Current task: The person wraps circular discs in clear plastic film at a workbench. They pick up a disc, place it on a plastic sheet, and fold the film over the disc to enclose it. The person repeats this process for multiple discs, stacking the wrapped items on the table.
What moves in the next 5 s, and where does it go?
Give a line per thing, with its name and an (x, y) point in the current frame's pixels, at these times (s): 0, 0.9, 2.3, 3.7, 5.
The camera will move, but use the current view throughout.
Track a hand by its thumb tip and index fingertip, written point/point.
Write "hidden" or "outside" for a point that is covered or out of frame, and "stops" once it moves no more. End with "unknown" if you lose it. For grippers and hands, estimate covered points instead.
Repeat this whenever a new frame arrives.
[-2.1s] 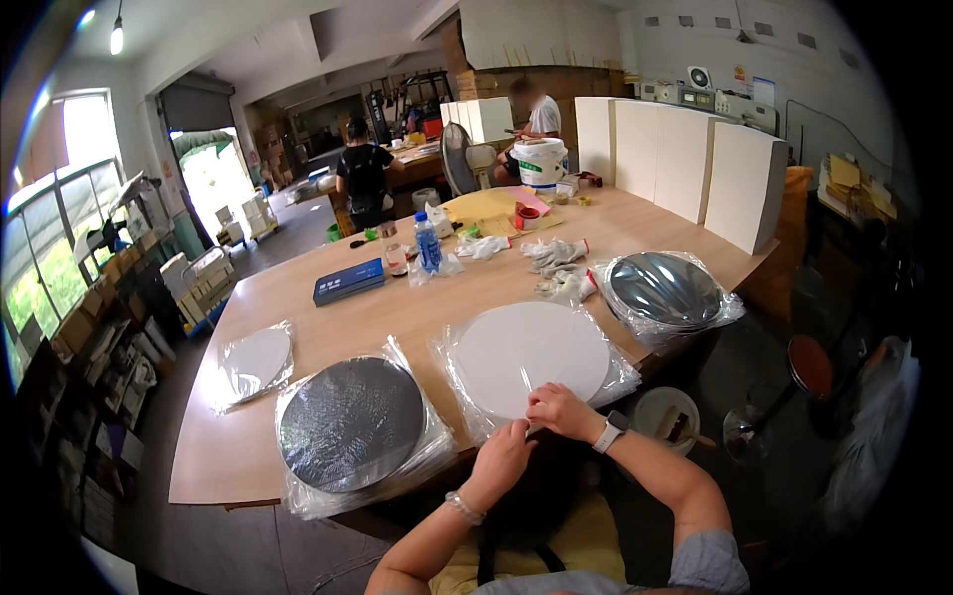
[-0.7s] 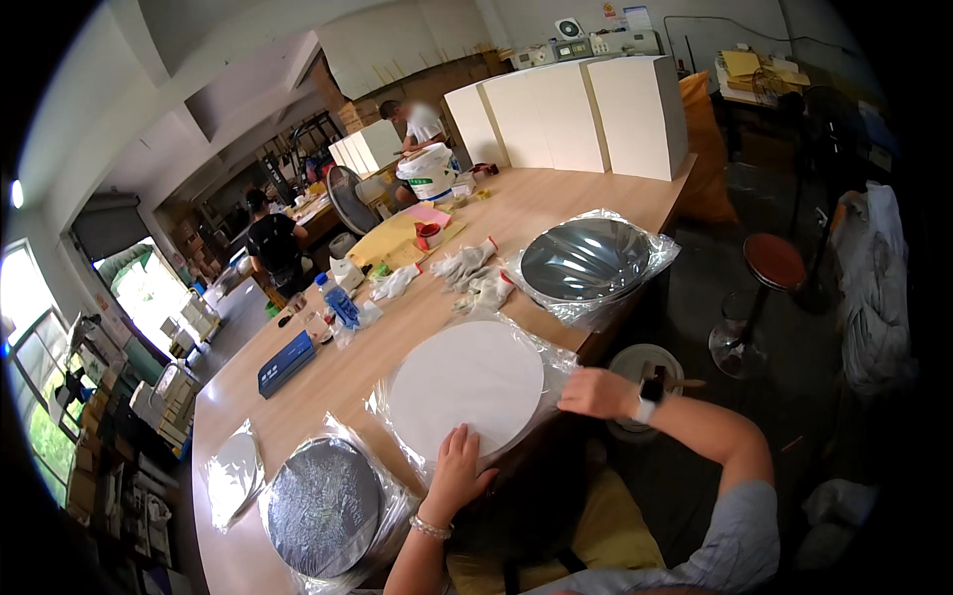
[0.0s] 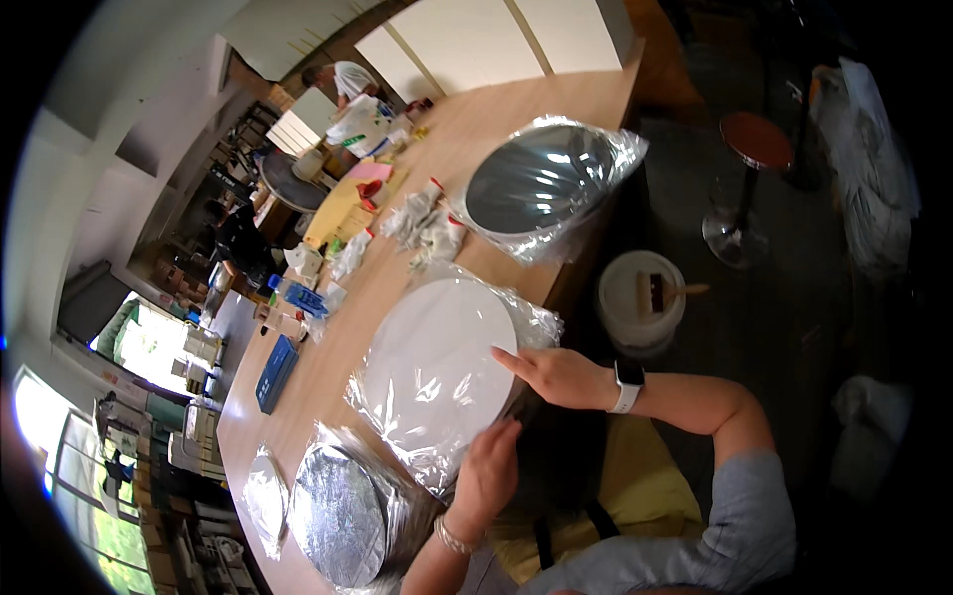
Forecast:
bunch of white discs: (441, 366) (443, 350) (436, 348) stops
clear plastic bag of white discs: (445, 375) (463, 350) stops
left hand: (513, 446)/(518, 426) (488, 403)/(484, 386) (492, 409)/(487, 375) (492, 412)/(486, 384) (488, 410)/(484, 388)
right hand: (529, 377)/(502, 357) (533, 369)/(502, 341) (530, 364)/(508, 338) stops

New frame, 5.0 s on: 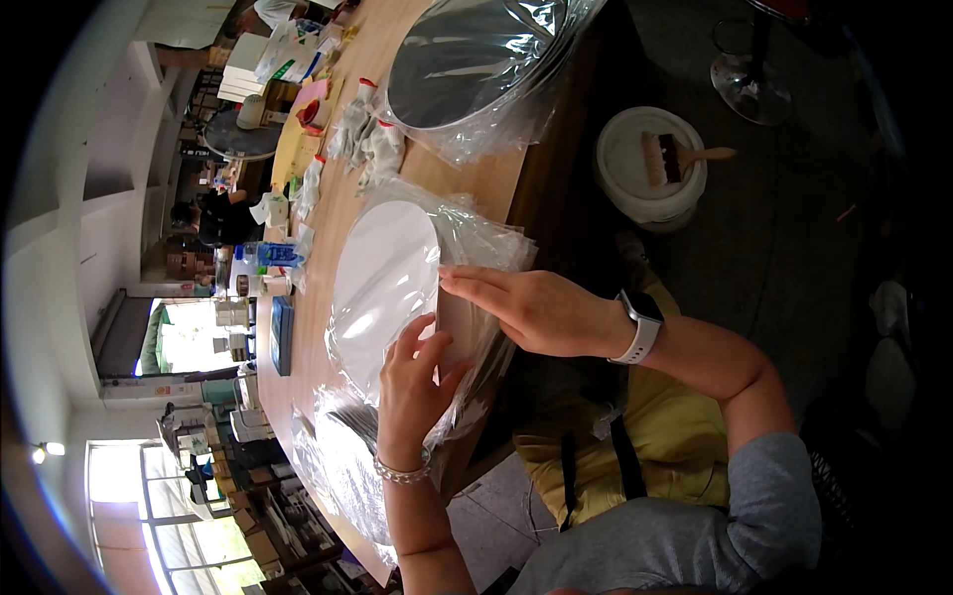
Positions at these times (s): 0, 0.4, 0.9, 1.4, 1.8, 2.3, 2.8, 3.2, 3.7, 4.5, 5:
bunch of white discs: (386, 295) (388, 293) (385, 294) (386, 295) (385, 294) (388, 294) (384, 294) (374, 302) (364, 320) stops
clear plastic bag of white discs: (401, 302) (401, 300) (400, 301) (400, 302) (400, 302) (401, 301) (399, 301) (390, 308) (385, 326) (382, 336) (383, 339)
left hand: (462, 363)/(449, 340) (445, 361)/(449, 329) (464, 367)/(448, 336) (452, 362)/(450, 338) (463, 369)/(446, 345) (448, 364)/(449, 339) (461, 368)/(444, 343) (448, 364)/(432, 339) (439, 354)/(425, 328) (439, 360)/(424, 324) (434, 342)/(415, 295)
right hand: (495, 308)/(454, 277) (495, 306)/(457, 277) (494, 310)/(455, 278) (493, 310)/(456, 278) (500, 310)/(448, 276) (502, 309)/(451, 274) (502, 310)/(454, 278) (445, 318)/(460, 337) (433, 304)/(447, 314) (436, 296)/(454, 307) (434, 270)/(426, 287)

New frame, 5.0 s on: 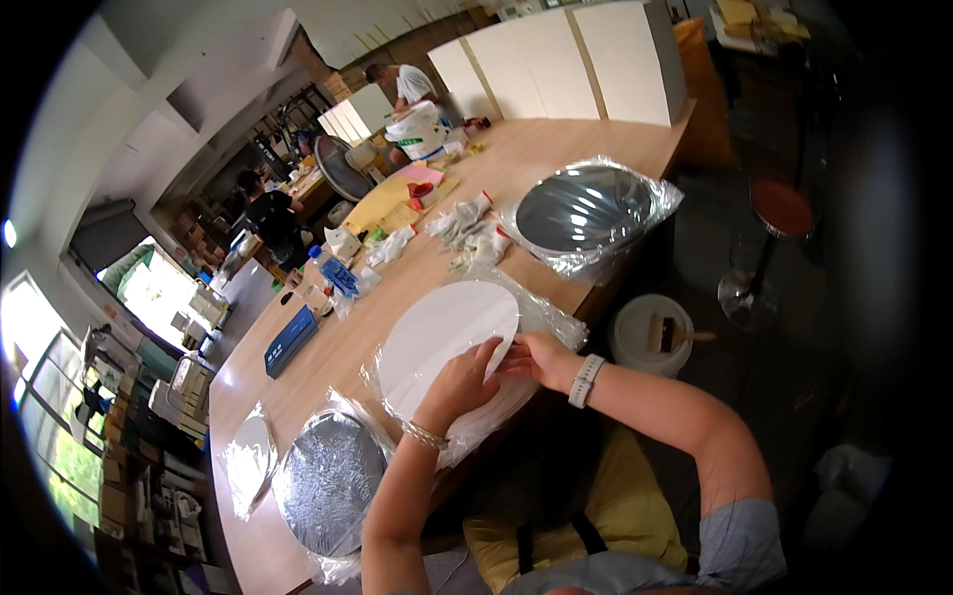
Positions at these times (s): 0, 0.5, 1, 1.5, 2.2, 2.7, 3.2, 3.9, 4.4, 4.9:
bunch of white discs: (447, 345) (442, 351) (595, 306) (582, 214) (574, 233) stops
clear plastic bag of white discs: (462, 358) (454, 369) (443, 368) (462, 362) stops
clear plastic bag of black discs: (335, 488) (335, 488) (335, 488) (335, 488) (333, 491) (334, 498) (336, 509) (337, 511) (340, 512) (327, 524)
left hand: (493, 378)/(498, 339) (512, 422)/(504, 399) (534, 409)/(524, 387) (555, 475)/(554, 442) (374, 516)/(369, 514) (393, 550)/(381, 541) (392, 582)/(391, 573) (401, 582)/(400, 572) outside/(374, 593) outside
right hand: (511, 333)/(497, 344) (504, 337)/(501, 340) (729, 305)/(718, 287) (637, 229)/(630, 231) (360, 492)/(344, 492) (375, 495)/(361, 495) (381, 505)/(360, 497) (382, 563)/(342, 543) (378, 564)/(340, 541) (373, 514)/(356, 514)

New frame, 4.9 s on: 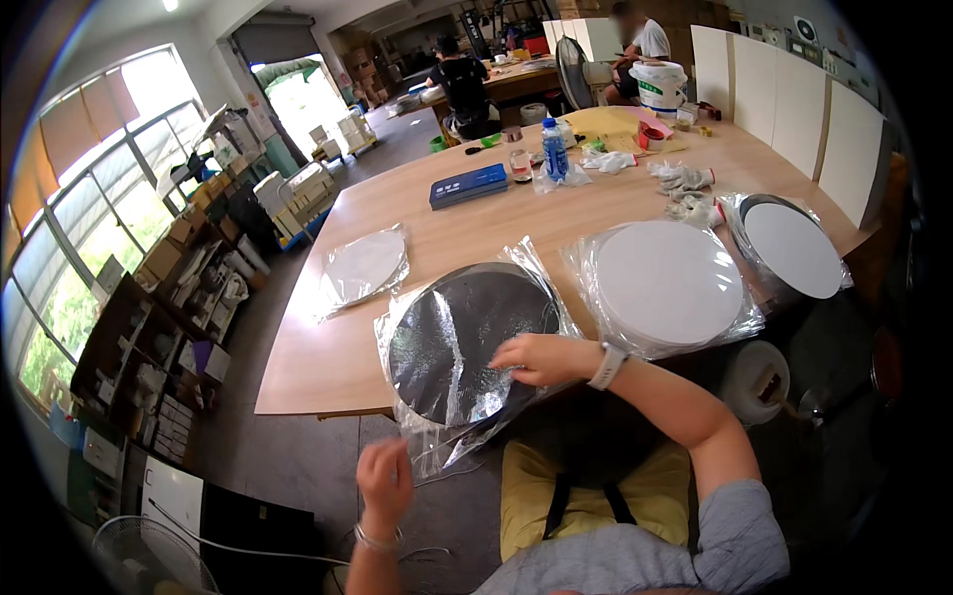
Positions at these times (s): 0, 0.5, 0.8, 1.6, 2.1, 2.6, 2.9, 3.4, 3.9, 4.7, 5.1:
bunch of black discs: (474, 344) (474, 344) (474, 344) (474, 344) (493, 335) (492, 336) (495, 336) (491, 334) (493, 333) stops
clear plastic bag of black discs: (469, 360) (479, 353) (486, 345) (491, 340) (503, 332) (506, 333) (509, 334) (505, 331) (508, 330) (517, 327) (516, 326)
left hand: (407, 456)/(405, 442) (500, 415)/(507, 395) (512, 428)/(505, 390) (497, 415)/(494, 397) (494, 403)/(493, 398) (513, 397)/(511, 386) (508, 391)/(507, 386) (497, 384)/(496, 380) (502, 388)/(502, 377) (519, 395)/(513, 383) (506, 389)/(518, 375)
right hand: (512, 374)/(493, 366) (581, 400)/(563, 391) (594, 395)/(585, 391) (568, 415)/(557, 402) (555, 399)/(538, 356) (559, 386)/(548, 351) (560, 394)/(550, 364) (555, 397)/(542, 372) (557, 395)/(542, 368) (568, 391)/(558, 365) (567, 390)/(558, 365)

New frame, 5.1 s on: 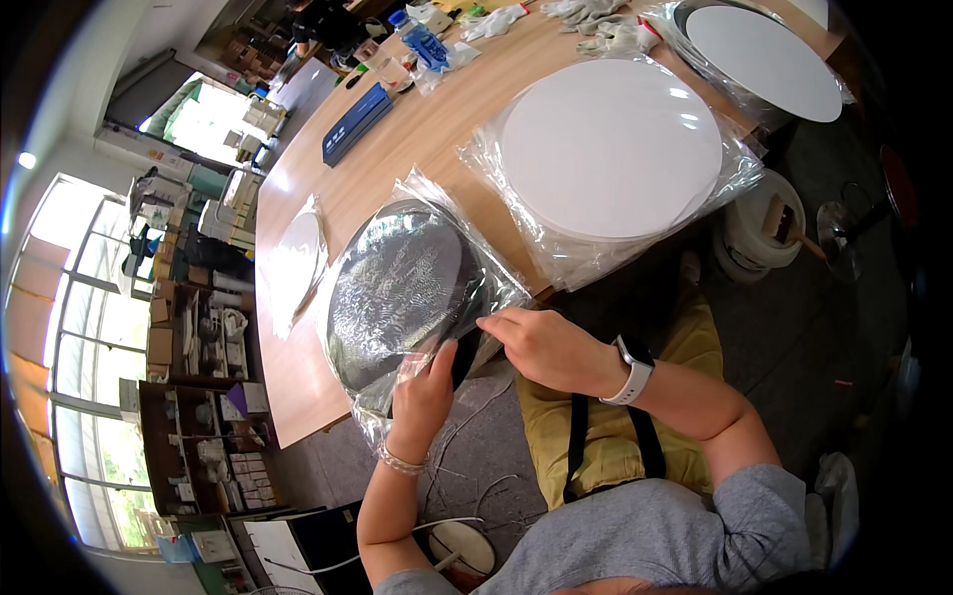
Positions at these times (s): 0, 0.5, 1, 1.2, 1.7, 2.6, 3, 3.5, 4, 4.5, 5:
left hand: (447, 361)/(451, 342) (461, 365)/(450, 353) (458, 364)/(452, 346) (469, 374)/(450, 353) (436, 359)/(434, 336) (449, 363)/(446, 346) (460, 367)/(454, 347) (447, 367)/(448, 347) (464, 376)/(446, 358) (450, 367)/(452, 343) (445, 372)/(447, 344)

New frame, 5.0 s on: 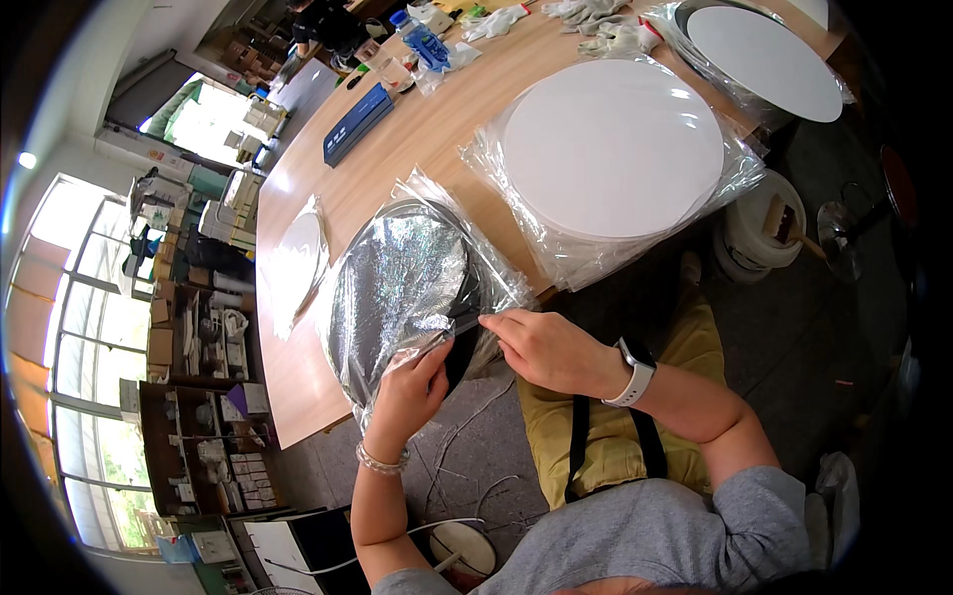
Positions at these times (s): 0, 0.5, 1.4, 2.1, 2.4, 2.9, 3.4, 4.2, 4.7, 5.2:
bunch of black discs: (399, 303) (400, 303) (390, 320) (584, 426) (805, 242) (777, 265) (775, 336) (744, 306) (741, 272) (683, 231)
left hand: (447, 372)/(449, 345) (462, 381)/(448, 360) (479, 408)/(468, 381) (489, 421)/(488, 402) (542, 267)/(547, 229) (645, 280)/(651, 257) (631, 253)/(622, 233) (619, 234)/(613, 210) (611, 280)/(619, 287) (624, 279)/(628, 260)
right hand: (506, 349)/(488, 316) (507, 348)/(488, 319) (447, 318)/(458, 310) (741, 414)/(719, 385) (898, 330)/(895, 279) (872, 317)/(865, 272) (863, 367)/(857, 331) (848, 348)/(840, 309) (828, 352)/(830, 317) (763, 318)/(769, 308)

